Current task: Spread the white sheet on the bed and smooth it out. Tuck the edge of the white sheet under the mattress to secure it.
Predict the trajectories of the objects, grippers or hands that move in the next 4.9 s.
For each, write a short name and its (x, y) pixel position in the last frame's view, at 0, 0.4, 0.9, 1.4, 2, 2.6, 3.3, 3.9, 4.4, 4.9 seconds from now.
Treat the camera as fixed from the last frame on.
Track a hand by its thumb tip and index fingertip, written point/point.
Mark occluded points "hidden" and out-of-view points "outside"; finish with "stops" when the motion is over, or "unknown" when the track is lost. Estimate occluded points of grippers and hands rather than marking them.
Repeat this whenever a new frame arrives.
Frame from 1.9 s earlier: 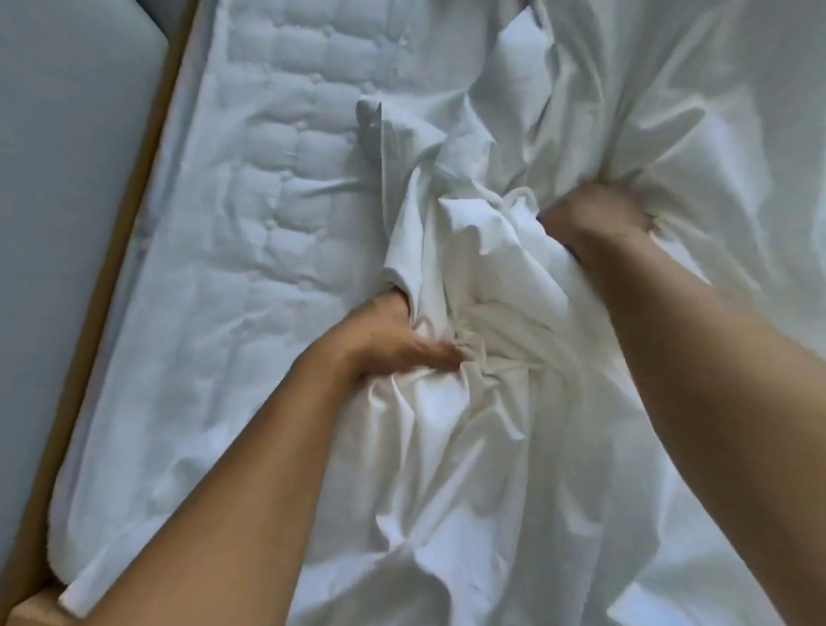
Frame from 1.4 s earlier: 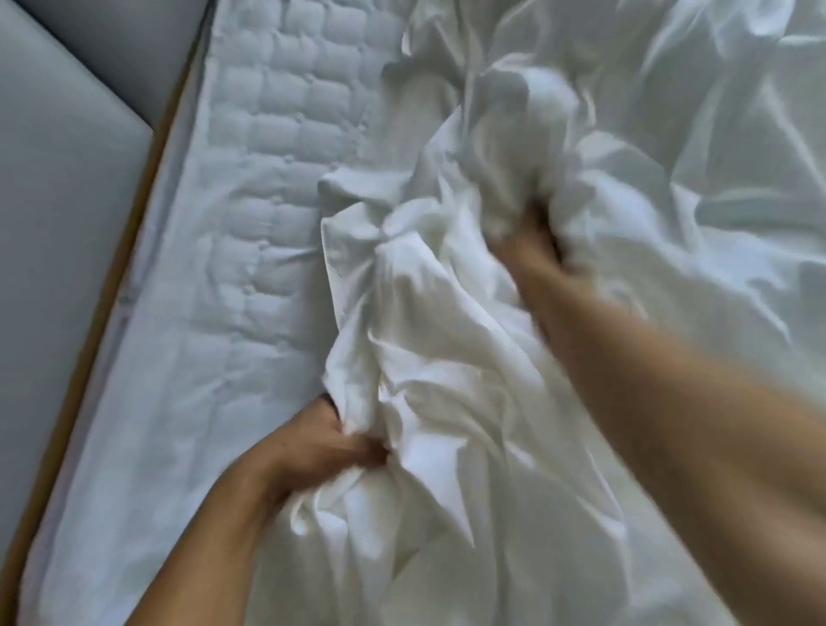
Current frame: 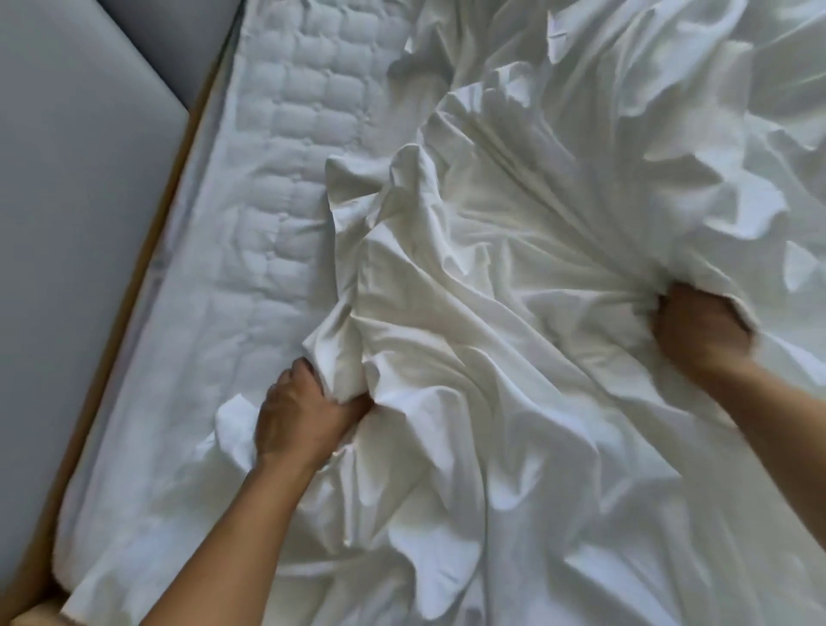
white sheet (duvet cover): (568, 271) (599, 308) (612, 310) (630, 328) (657, 300) stops
left hand: (382, 390)/(322, 376) (476, 449)/(438, 395) (488, 460)/(476, 449) (598, 542)/(558, 477) outside/(587, 611) unknown
right hand: (663, 304)/(670, 317) (496, 415)/(512, 398) (647, 411)/(666, 376) (678, 460)/(674, 459) outside/(690, 608) unknown

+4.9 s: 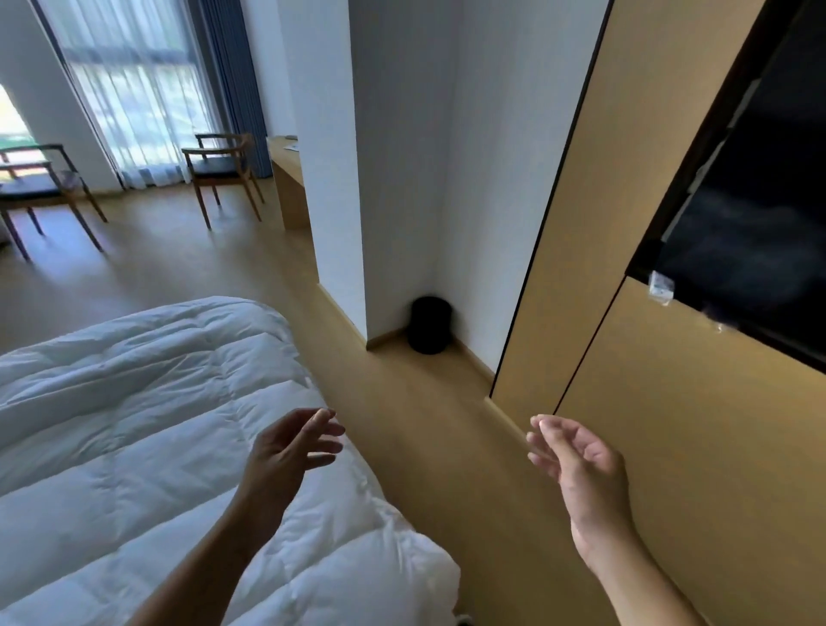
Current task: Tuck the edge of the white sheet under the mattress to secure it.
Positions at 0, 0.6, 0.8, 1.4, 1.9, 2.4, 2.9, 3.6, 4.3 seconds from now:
left hand: (321, 415)/(335, 417) (386, 241)/(389, 242) (367, 225)/(368, 227) (287, 196)/(291, 197) (183, 180)/(184, 180) (116, 191)/(118, 195) (15, 206)/(19, 210) outside outside
right hand: (547, 425)/(536, 424) (507, 247)/(504, 249) (466, 212)/(462, 214) (347, 158)/(345, 161) (234, 147)/(233, 149) (124, 154)/(127, 157) (23, 172)/(28, 173) outside outside

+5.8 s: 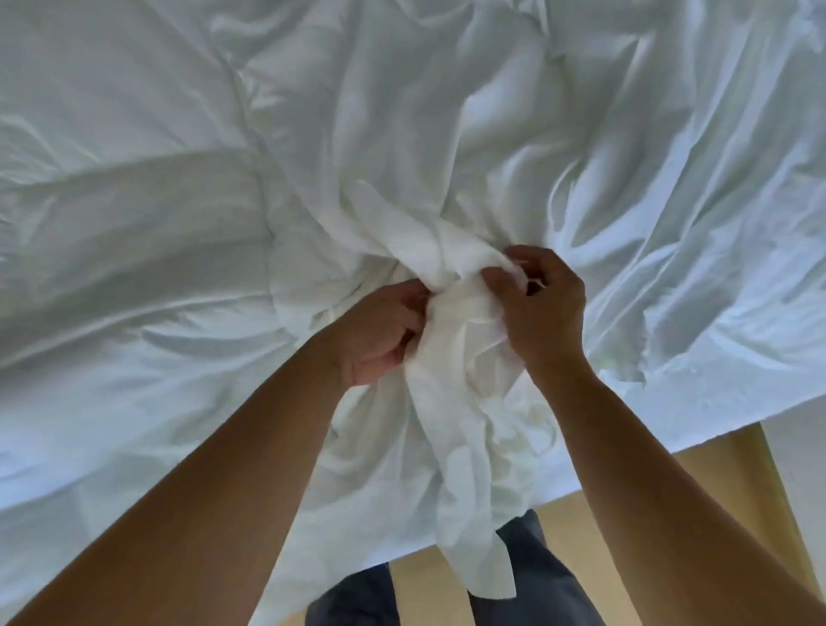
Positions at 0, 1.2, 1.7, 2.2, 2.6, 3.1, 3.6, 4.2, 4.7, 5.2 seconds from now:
white sheet (duvet cover): (490, 142) (498, 248) (499, 291) (461, 309) (457, 273) (449, 265) (438, 272) (477, 247) (482, 249) (492, 253)
white quilted duvet: (155, 284) (134, 307) (178, 339) (142, 360) (110, 359) (130, 376) (129, 373) (169, 353) (188, 343) (196, 362)
left hand: (426, 340)/(460, 294) (371, 396)/(405, 365) (368, 489)/(393, 447) (320, 520)/(324, 507) (281, 523)/(329, 476) (273, 550)/(317, 491) (250, 544)/(311, 497) (273, 525)/(327, 501) (277, 517)/(333, 508) (310, 535)/(354, 500)
right hand: (488, 268)/(501, 252) (337, 534)/(427, 509) (361, 556)/(363, 576) (301, 617)/(336, 607) (375, 452)/(426, 455) (439, 427)/(473, 439) (483, 526)/(524, 514) (470, 385)/(510, 363) (487, 391)/(489, 381) (441, 358)/(476, 349)

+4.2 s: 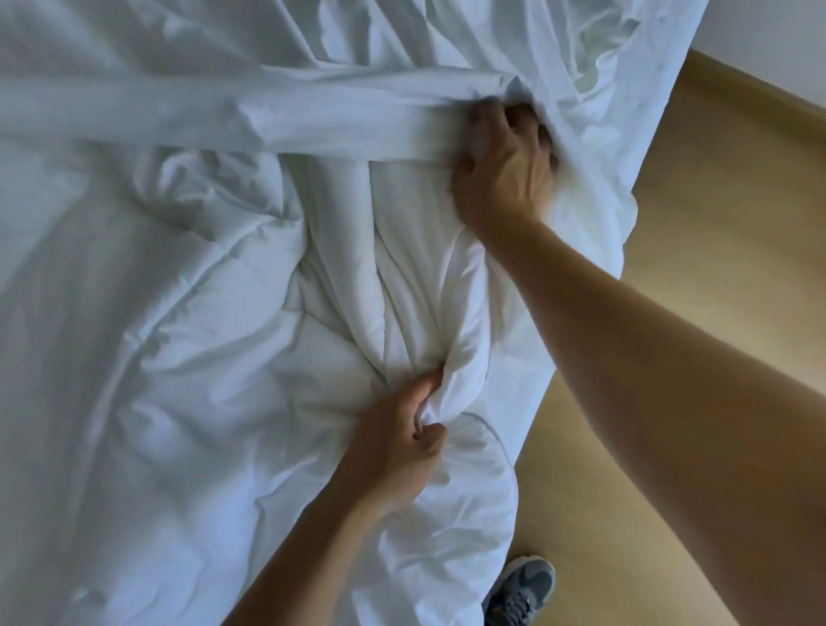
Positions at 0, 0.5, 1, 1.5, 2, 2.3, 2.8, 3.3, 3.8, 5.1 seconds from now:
white sheet (duvet cover): (361, 77) (364, 71) (378, 64) (404, 70) (411, 88) (408, 147) (414, 181) (397, 240) (409, 234) (373, 345)
white quilted duvet: (206, 387) (210, 358) (228, 351) (232, 357) (207, 360) (191, 478) (131, 498) (123, 556) (177, 555) outside
left hand: (434, 424)/(456, 368) (431, 416)/(465, 364) (467, 392)/(474, 342) (483, 359)/(430, 304) (427, 244)/(423, 253) (426, 343)/(398, 344) (374, 334)/(372, 337) (403, 408)/(393, 421) (446, 503)/(412, 469) outside
right hand: (467, 165)/(479, 114) (485, 150)/(480, 150) (422, 164)/(442, 132) (481, 206)/(491, 190) (473, 280)/(486, 292) (482, 375)/(485, 395) (448, 457)/(442, 494) (464, 445)/(467, 471) (477, 454)/(488, 477) (313, 610)/(321, 614)

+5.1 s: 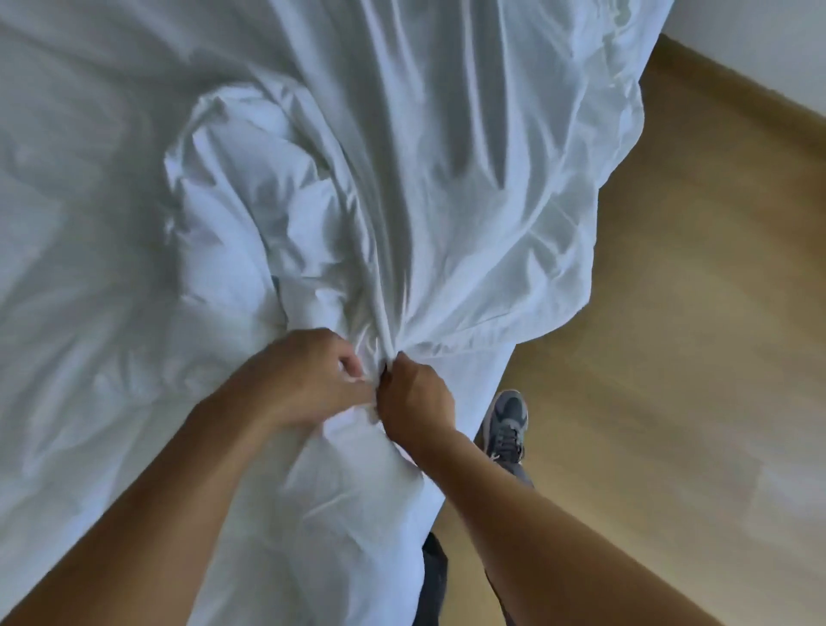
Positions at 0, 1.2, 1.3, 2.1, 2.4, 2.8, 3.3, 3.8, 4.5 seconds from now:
white sheet (duvet cover): (452, 142) (456, 141) (444, 133) (433, 63) (416, 53) (435, 50) (428, 20) outside outside
white quilted duvet: (181, 336) (213, 307) (209, 304) (194, 185) (194, 185) (194, 185) (194, 185) (194, 185) hidden
left hand: (380, 383)/(362, 377) (374, 268)/(406, 283) (404, 279)/(411, 289) (427, 244)/(421, 245) (335, 299)/(333, 294) (446, 200)/(433, 203) (369, 228)/(359, 224) (353, 273)/(355, 272) (527, 43)/outside
right hand: (387, 370)/(390, 382) (432, 393)/(445, 426) (419, 396)/(428, 423) (438, 290)/(453, 315) (452, 200)/(460, 236) (430, 294)/(451, 325) (432, 224)/(428, 266) (482, 174)/(488, 220) (534, 68)/(550, 105)

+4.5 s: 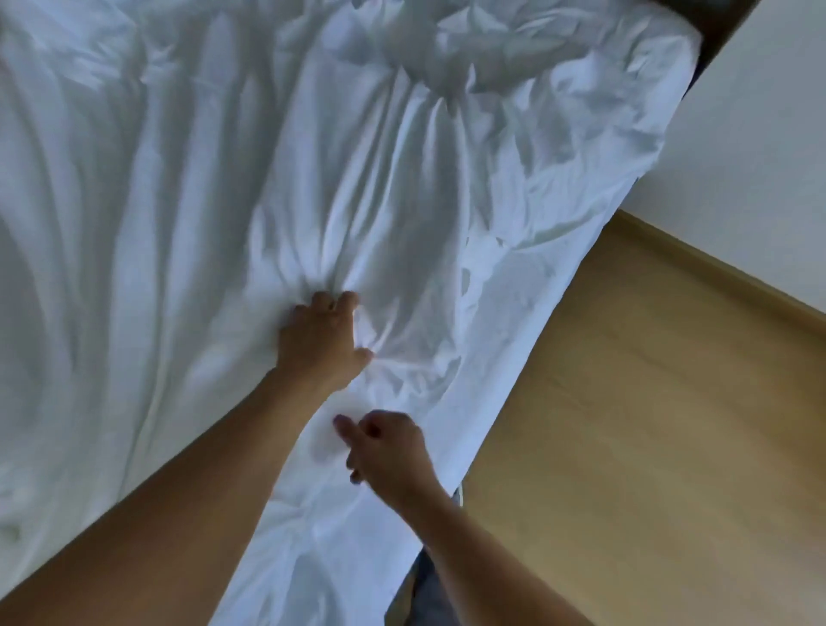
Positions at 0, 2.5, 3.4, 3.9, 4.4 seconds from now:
white sheet (duvet cover): (271, 232) (478, 0) outside (483, 4) (476, 20)
left hand: (370, 348)/(356, 300) (545, 19)/(540, 19) (551, 34)/(542, 23) (578, 61)/(579, 57) (599, 52)/(598, 65)
right hand: (337, 419)/(355, 456) (582, 85)/(592, 58) (587, 47)/(559, 69) (612, 69)/(608, 81) (615, 37)/(600, 41)

